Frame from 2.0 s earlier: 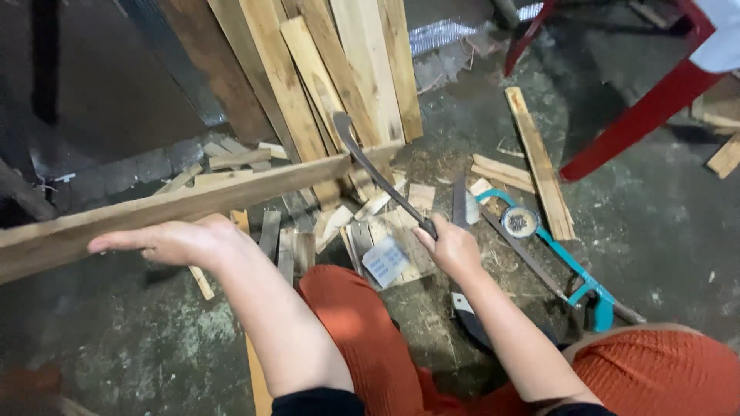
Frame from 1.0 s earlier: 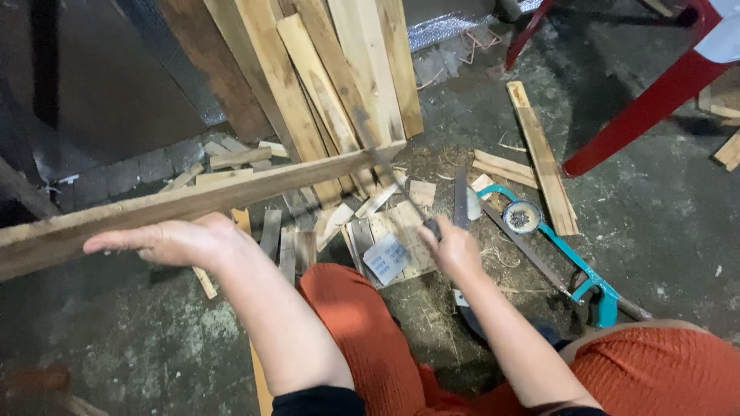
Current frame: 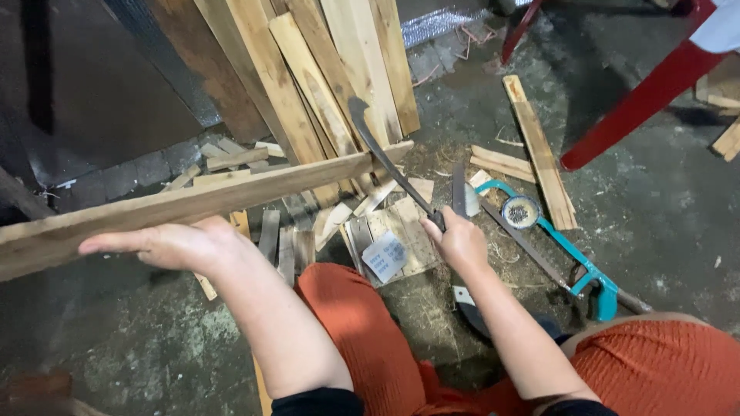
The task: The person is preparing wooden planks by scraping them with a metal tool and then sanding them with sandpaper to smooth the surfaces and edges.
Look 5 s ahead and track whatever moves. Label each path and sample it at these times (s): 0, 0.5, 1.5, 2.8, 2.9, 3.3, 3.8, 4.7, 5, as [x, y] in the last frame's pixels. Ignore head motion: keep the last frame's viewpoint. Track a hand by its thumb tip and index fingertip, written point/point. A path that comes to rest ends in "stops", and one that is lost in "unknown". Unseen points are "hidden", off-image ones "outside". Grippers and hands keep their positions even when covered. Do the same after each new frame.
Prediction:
long wooden plank: [210, 200] [212, 200] [212, 203] [212, 202] [210, 205] [206, 207] [202, 214] [232, 225] [233, 223]
curved billhook with wooden handle: [428, 209] [430, 215] [419, 221] [431, 219] [434, 222] [438, 216] [448, 219] [541, 198] [467, 212]
left hand: [90, 253]/[113, 238] [95, 247]/[120, 233] [98, 241]/[115, 220] [93, 248]/[110, 227] [93, 245]/[112, 226] [75, 269]/[86, 250] [71, 272]/[90, 254] [88, 260]/[112, 236] [88, 257]/[117, 239]
right hand: [422, 221]/[441, 229] [423, 224]/[439, 231] [413, 231]/[435, 235] [423, 228]/[443, 235] [425, 231]/[447, 238] [433, 223]/[443, 232] [440, 220]/[463, 220] [512, 199]/[516, 202] [459, 215]/[464, 216]

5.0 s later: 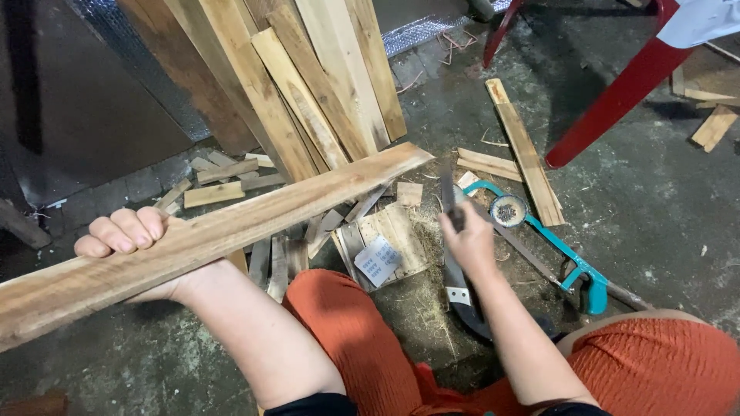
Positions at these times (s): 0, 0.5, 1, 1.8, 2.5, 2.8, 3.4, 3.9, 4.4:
long wooden plank: [217, 233] [207, 247] [219, 256] [220, 276] [222, 282] [224, 286] [235, 287] [236, 272] [228, 272]
curved billhook with wooden handle: [453, 210] [422, 219] [423, 219] [421, 218] [406, 236] [425, 211] [398, 244] [458, 196] [481, 205]
left hand: [71, 274]/[100, 255] [79, 304]/[97, 274] [97, 326]/[106, 285] [121, 334]/[129, 290] [105, 339]/[129, 304] [89, 369]/[120, 320] [106, 353]/[151, 310] [29, 407]/[34, 406] [9, 373]/[25, 360]
right hand: [445, 214]/[451, 214] [425, 230]/[432, 230] [426, 233]/[433, 232] [425, 233]/[432, 227] [409, 234]/[416, 244] [426, 232]/[437, 219] [398, 251]/[404, 257] [454, 216]/[458, 205] [461, 203]/[458, 202]

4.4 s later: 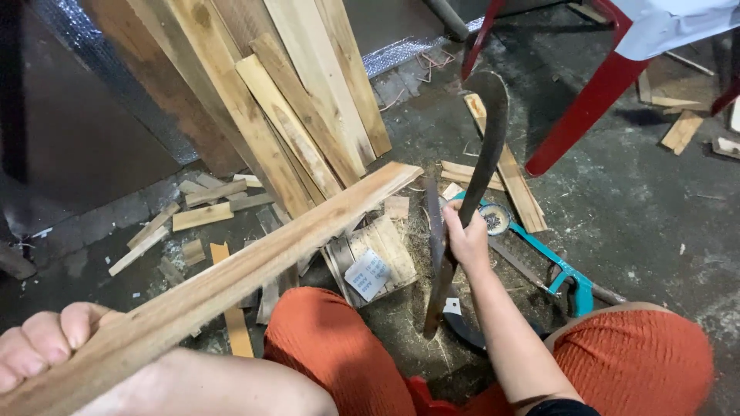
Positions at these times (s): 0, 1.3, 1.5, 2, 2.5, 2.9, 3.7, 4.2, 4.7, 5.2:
long wooden plank: [220, 287] [222, 178] [256, 154] [278, 150] [273, 135] [292, 123] [277, 135] [271, 137] [259, 142] [312, 124]
curved billhook with wooden handle: [466, 214] [494, 263] [506, 274] [504, 281] [501, 286] [492, 288] stops
piece of sandpaper: [368, 274] [368, 274] [368, 274] [368, 274] [368, 274] [368, 274] [368, 274] [362, 274] [422, 222] [368, 141]
left hand: outside/[15, 381] [217, 171]/[208, 176] [280, 159]/[269, 161] [295, 154]/[276, 150] [313, 142]/[292, 153] [307, 126]/[300, 133] [292, 146]/[287, 142] [285, 151]/[296, 157] [255, 148]/[266, 149] [299, 143]/[308, 137]
right hand: [447, 213]/[445, 212] [505, 233]/[495, 237] [512, 243]/[506, 256] [496, 262]/[514, 277] [500, 269]/[513, 281] [486, 249]/[512, 236] [385, 276]/[378, 253] [383, 277]/[382, 276] [434, 232]/[442, 221] [378, 171]/[381, 141]

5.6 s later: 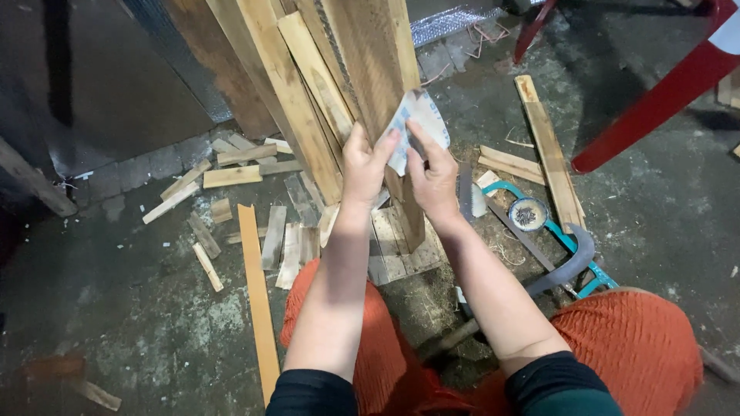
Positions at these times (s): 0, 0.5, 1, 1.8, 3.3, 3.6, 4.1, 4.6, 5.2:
long wooden plank: [379, 98] [381, 106] [367, 101] [323, 127] [346, 110] [361, 104] [354, 113] [315, 118] [304, 138]
piece of sandpaper: [416, 127] [438, 207] [425, 159] [416, 166] [422, 215] [409, 167] [422, 202] [439, 183] [470, 169]
left hand: [398, 135]/[386, 114] [371, 123]/[378, 114] [375, 122]/[363, 107] [319, 116]/[331, 95] [354, 119]/[356, 90] [380, 120]/[378, 91] [377, 121]/[373, 93] [326, 113]/[342, 96] [255, 127]/[298, 97]
right hand: [409, 152]/[412, 126] [440, 216]/[442, 196] [413, 181]/[417, 153] [432, 193]/[421, 175] [416, 215]/[413, 215] [400, 196]/[397, 175] [409, 212]/[408, 204] [419, 205]/[422, 182] [441, 181]/[443, 155]

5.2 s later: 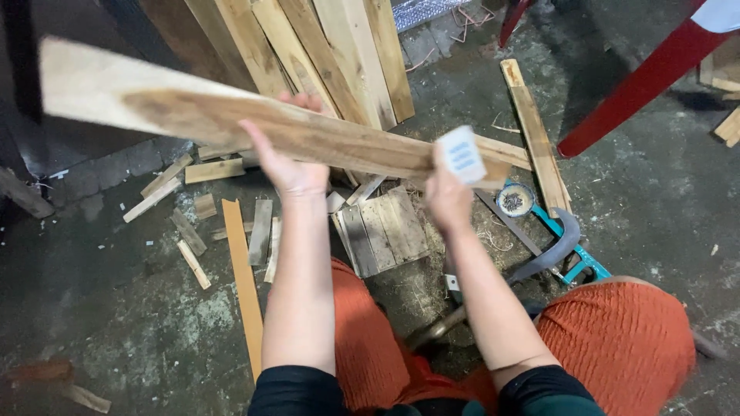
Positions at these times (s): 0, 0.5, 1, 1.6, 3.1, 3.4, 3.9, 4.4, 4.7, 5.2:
long wooden plank: [289, 129] [281, 135] [272, 129] [260, 145] [476, 140] [377, 111] [368, 108] [360, 110] [353, 108] [357, 104]
piece of sandpaper: [460, 156] [431, 161] [474, 149] [500, 167] [512, 179] [481, 147] [414, 169] [402, 166] [417, 202] [418, 188]
left hand: [238, 119]/[282, 87] [223, 127]/[264, 97] [226, 122]/[270, 97] [206, 138]/[252, 108] [440, 173]/[436, 166] [385, 128]/[383, 126] [385, 127]/[383, 100] [391, 113]/[378, 101] [372, 113]/[380, 98] [386, 118]/[390, 108]
right hand: [431, 169]/[433, 143] [412, 183]/[408, 163] [449, 163]/[453, 145] [480, 179]/[478, 171] [494, 168]/[499, 179] [480, 147]/[484, 166] [404, 192]/[402, 173] [388, 193]/[386, 188] [407, 213]/[405, 203] [409, 206]/[409, 191]

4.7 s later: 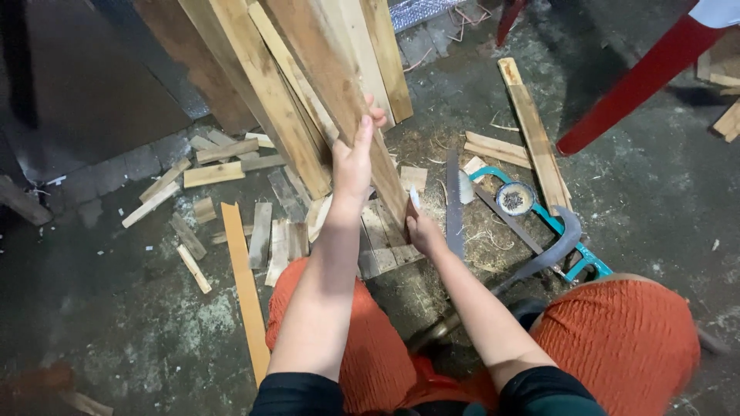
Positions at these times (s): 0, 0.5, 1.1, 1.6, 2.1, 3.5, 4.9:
long wooden plank: [347, 110] [351, 105] [297, 107] [261, 119] [250, 134] [359, 109] [359, 131]
piece of sandpaper: [414, 202] [414, 189] [416, 175] [399, 169] [407, 173] [415, 167] [428, 176]
left hand: [367, 114]/[374, 99] [380, 119]/[385, 109] [321, 111]/[347, 105] [267, 121]/[299, 96] [233, 132]/[267, 103] [380, 136]/[377, 117] [392, 162]/[378, 143]
right hand: [404, 214]/[402, 204] [405, 207]/[405, 191] [402, 193]/[400, 178] [395, 197]/[386, 167] [397, 194]/[398, 166] [409, 195]/[404, 171] [432, 193]/[410, 149]

